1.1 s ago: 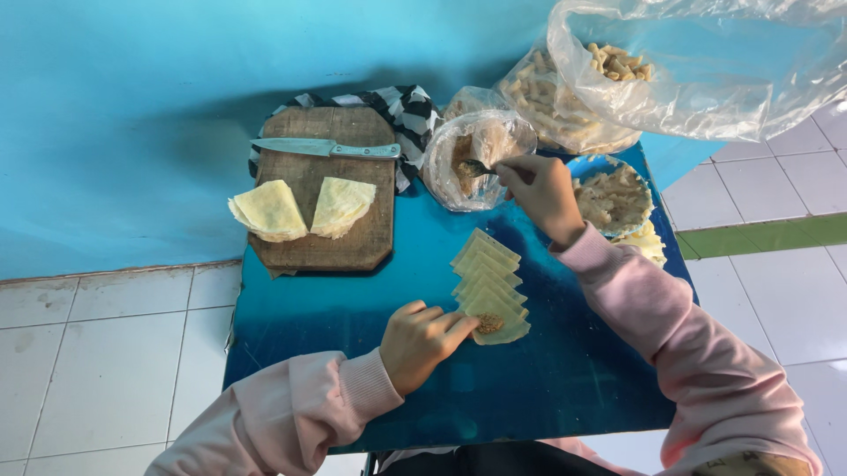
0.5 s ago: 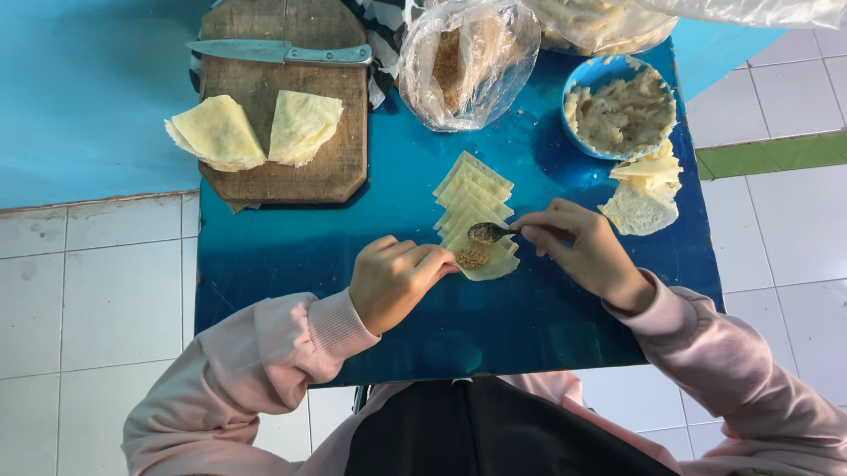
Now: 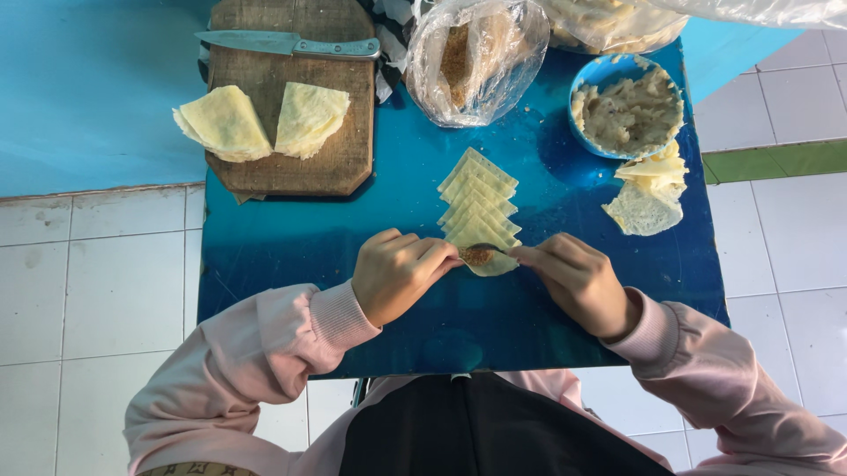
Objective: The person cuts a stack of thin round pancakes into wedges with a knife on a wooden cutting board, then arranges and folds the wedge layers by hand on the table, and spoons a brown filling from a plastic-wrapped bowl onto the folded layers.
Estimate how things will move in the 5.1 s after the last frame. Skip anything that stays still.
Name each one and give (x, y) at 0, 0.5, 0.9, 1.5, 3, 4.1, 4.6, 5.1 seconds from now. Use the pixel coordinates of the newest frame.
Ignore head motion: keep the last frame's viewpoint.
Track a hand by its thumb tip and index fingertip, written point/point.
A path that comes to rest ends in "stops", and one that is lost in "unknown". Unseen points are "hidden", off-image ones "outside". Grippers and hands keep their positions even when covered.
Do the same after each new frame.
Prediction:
small dark spoon: (494, 249) (496, 248) (489, 92) (463, 86) stops
left hand: (460, 263)/(444, 259) (462, 264)/(448, 255) (461, 265)/(451, 257) (462, 269)/(457, 258) (468, 274)/(467, 259) (463, 281)/(471, 260) (472, 292)/(465, 264) (472, 264)/(468, 258)
right hand: (533, 267)/(515, 250) (536, 266)/(512, 250) (507, 114)/(521, 104) (507, 215)/(503, 195) (505, 270)/(491, 251) (518, 279)/(489, 256) (516, 281)/(499, 263) (500, 268)/(499, 252)

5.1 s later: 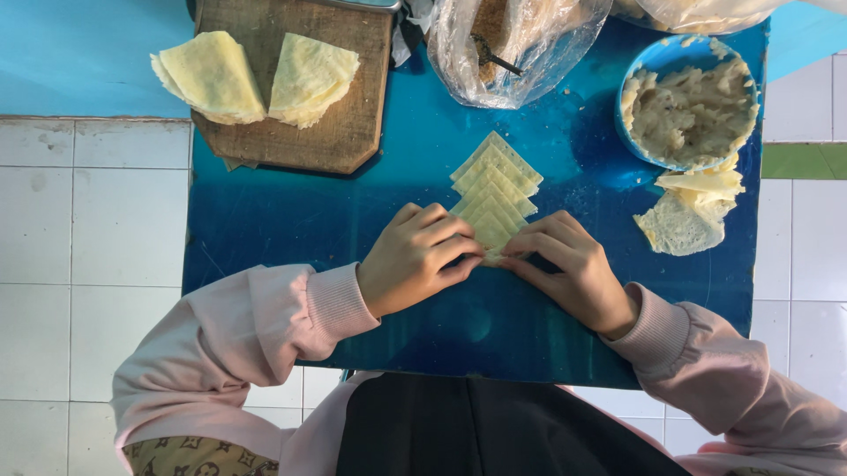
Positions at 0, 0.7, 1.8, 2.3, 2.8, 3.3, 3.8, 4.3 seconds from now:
thin pancake wedge with brown filling: (492, 253) (491, 252) (487, 250) (488, 249) (484, 246) (485, 240) stops
left hand: (477, 262)/(475, 255) (477, 256)/(471, 249) (470, 255)/(459, 245) (472, 256)/(452, 248) (471, 260)/(461, 243) (471, 249)/(461, 238) (472, 246)/(457, 238) (469, 243)/(465, 223)
right hand: (507, 268)/(509, 251) (510, 268)/(507, 254) (507, 266)/(502, 250) (509, 255)/(506, 238) (509, 267)/(499, 248) (509, 248)/(507, 233) (508, 254)/(495, 234) (501, 252)/(493, 232)

